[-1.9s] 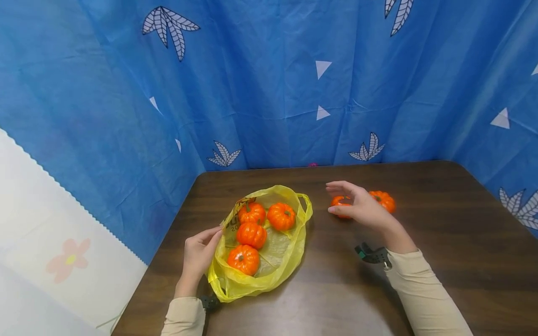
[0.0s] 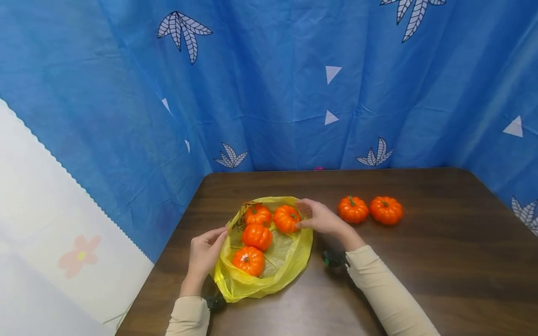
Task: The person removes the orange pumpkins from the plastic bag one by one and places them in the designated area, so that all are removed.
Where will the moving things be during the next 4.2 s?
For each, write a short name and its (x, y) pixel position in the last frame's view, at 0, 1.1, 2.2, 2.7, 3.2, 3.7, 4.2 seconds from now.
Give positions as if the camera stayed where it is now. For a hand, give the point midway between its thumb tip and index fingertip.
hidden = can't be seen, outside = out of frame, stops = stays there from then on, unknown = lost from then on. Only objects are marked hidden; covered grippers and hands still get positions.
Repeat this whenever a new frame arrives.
small orange pumpkin: (287, 219) (287, 219) (289, 222) (291, 215) (296, 210) (310, 200) (326, 194)
right hand: (295, 216) (292, 221) (295, 222) (297, 216) (301, 210) (317, 200) (334, 192)

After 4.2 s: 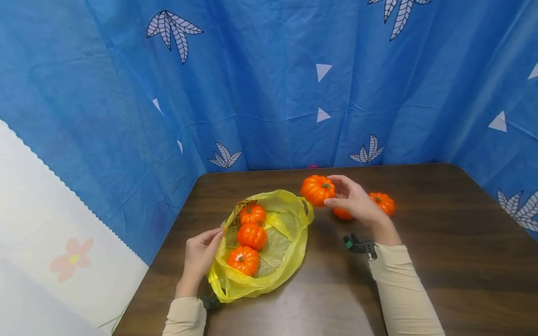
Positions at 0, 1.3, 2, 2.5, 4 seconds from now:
small orange pumpkin: (318, 190) (362, 181) (374, 180) (398, 181) (414, 197)
right hand: (326, 189) (371, 180) (383, 178) (408, 180) (425, 193)

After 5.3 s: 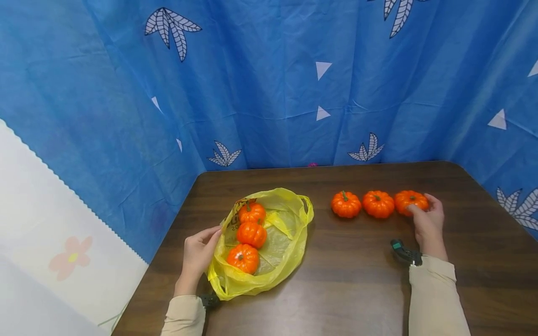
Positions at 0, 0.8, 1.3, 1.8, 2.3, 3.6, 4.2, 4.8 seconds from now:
right hand: (422, 200) (423, 201) (425, 199) (423, 184) (395, 167) (282, 207) (266, 213) (260, 221)

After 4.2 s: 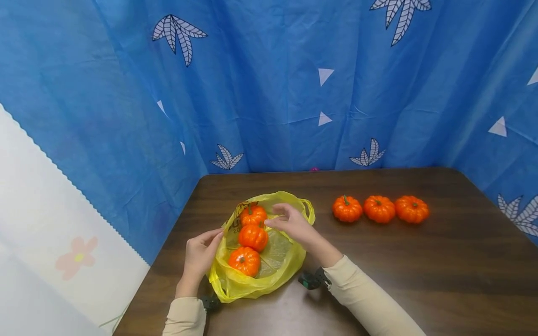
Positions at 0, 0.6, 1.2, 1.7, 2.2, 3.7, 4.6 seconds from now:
small orange pumpkin: (253, 237) (253, 237) (253, 237) (253, 237) (253, 237) (254, 236) (271, 231)
right hand: (268, 215) (262, 223) (259, 230) (257, 234) (256, 236) (255, 238) (273, 233)

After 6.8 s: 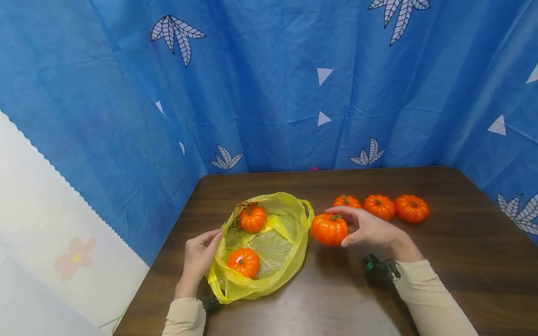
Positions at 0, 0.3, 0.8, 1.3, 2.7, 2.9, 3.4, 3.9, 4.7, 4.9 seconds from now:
small orange pumpkin: (329, 229) (335, 229) (344, 232) (348, 232) (351, 238) stops
right hand: (332, 229) (339, 229) (348, 231) (352, 231) (355, 239) (356, 239) (359, 239) stops

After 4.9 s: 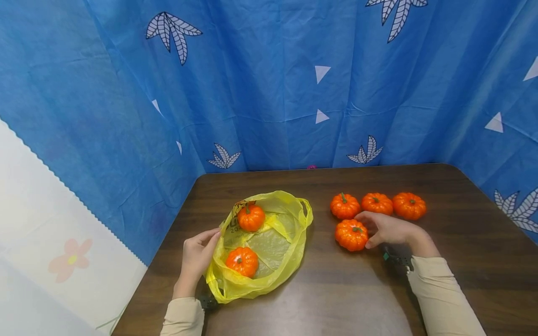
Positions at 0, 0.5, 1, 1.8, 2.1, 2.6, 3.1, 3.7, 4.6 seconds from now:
right hand: (361, 235) (366, 227) (355, 221) (307, 224) (293, 223) (271, 227) (252, 232) (242, 245) (242, 260)

